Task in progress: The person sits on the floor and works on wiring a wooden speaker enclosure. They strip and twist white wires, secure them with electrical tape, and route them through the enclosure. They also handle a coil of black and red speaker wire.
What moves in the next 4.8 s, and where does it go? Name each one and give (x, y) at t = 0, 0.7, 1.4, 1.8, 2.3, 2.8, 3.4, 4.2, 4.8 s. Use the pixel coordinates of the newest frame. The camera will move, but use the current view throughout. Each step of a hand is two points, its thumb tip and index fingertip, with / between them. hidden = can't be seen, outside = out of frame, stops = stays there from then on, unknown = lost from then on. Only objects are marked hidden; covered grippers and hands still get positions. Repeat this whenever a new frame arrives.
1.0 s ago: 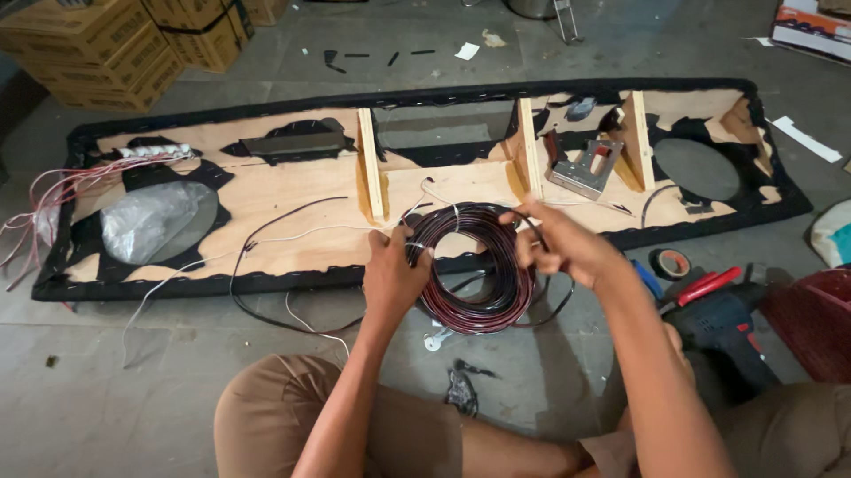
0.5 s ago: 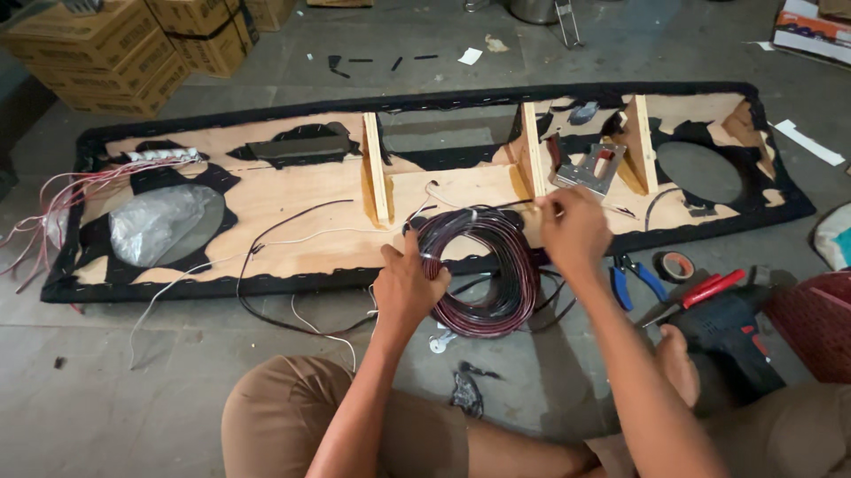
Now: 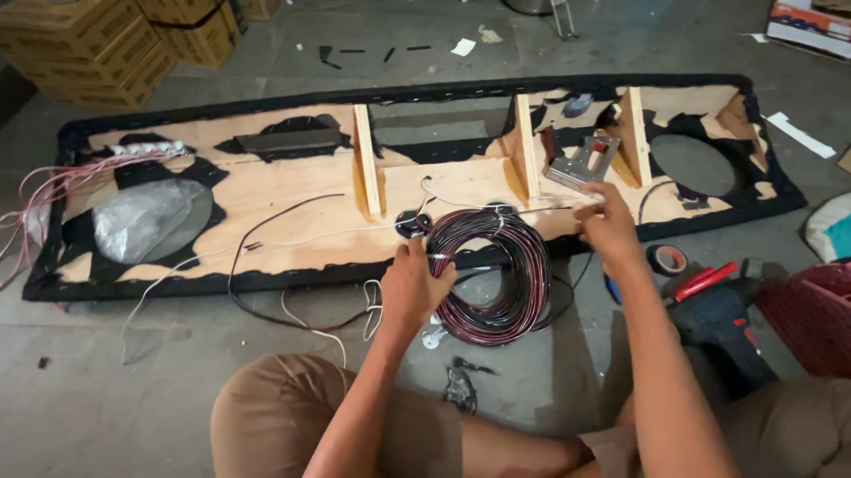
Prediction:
coil of black and red speaker wire: (487, 275) (476, 272) (385, 238) (426, 244) (420, 248) (427, 247) (417, 248) (426, 252) (414, 251)
left hand: (453, 270)/(422, 246) (450, 257)/(423, 233) (360, 231)/(330, 220) (404, 243)/(381, 219) (391, 239)/(373, 211) (397, 241)/(382, 213) (378, 236)/(362, 210) (388, 239)/(376, 211) (379, 234)/(333, 195)
right hand: (576, 210)/(582, 190) (555, 205)/(555, 203) (596, 234)/(610, 209) (477, 229)/(488, 219) (657, 214)/(660, 206) (496, 230)/(490, 214) (655, 214)/(689, 205) (613, 208)/(643, 158) (708, 211)/(721, 204)

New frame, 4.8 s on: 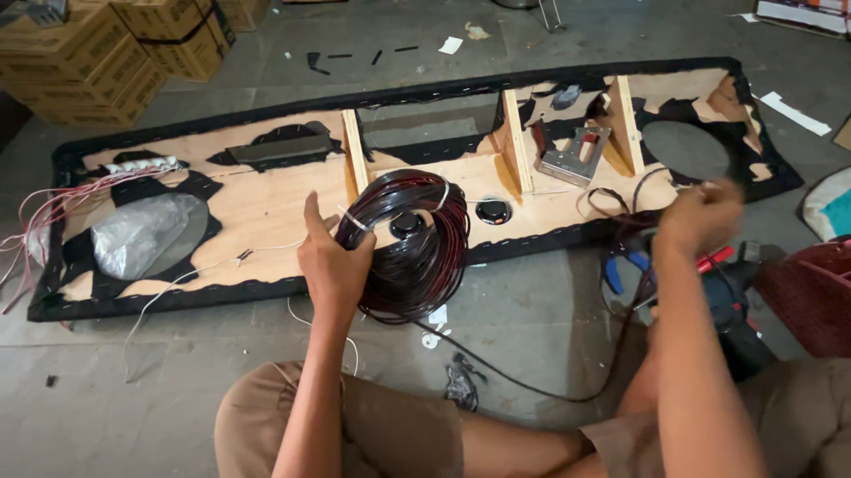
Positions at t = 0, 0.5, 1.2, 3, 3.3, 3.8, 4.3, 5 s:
coil of black and red speaker wire: (406, 246) (400, 242) (411, 267) (498, 330) stops
left hand: (369, 231)/(320, 195) (363, 225)/(344, 229) (388, 251)/(374, 256) (441, 236)/(450, 247) (440, 238)/(445, 236) (428, 222)/(438, 222) (325, 205)/(348, 187) (366, 154)/(362, 156)
right hand: (700, 190)/(712, 182) (467, 304)/(471, 304) (582, 199)/(575, 201) (593, 207)/(607, 189) (461, 242)/(444, 215) (448, 245)/(438, 249) (600, 261)/(623, 246) (594, 256)/(612, 247)

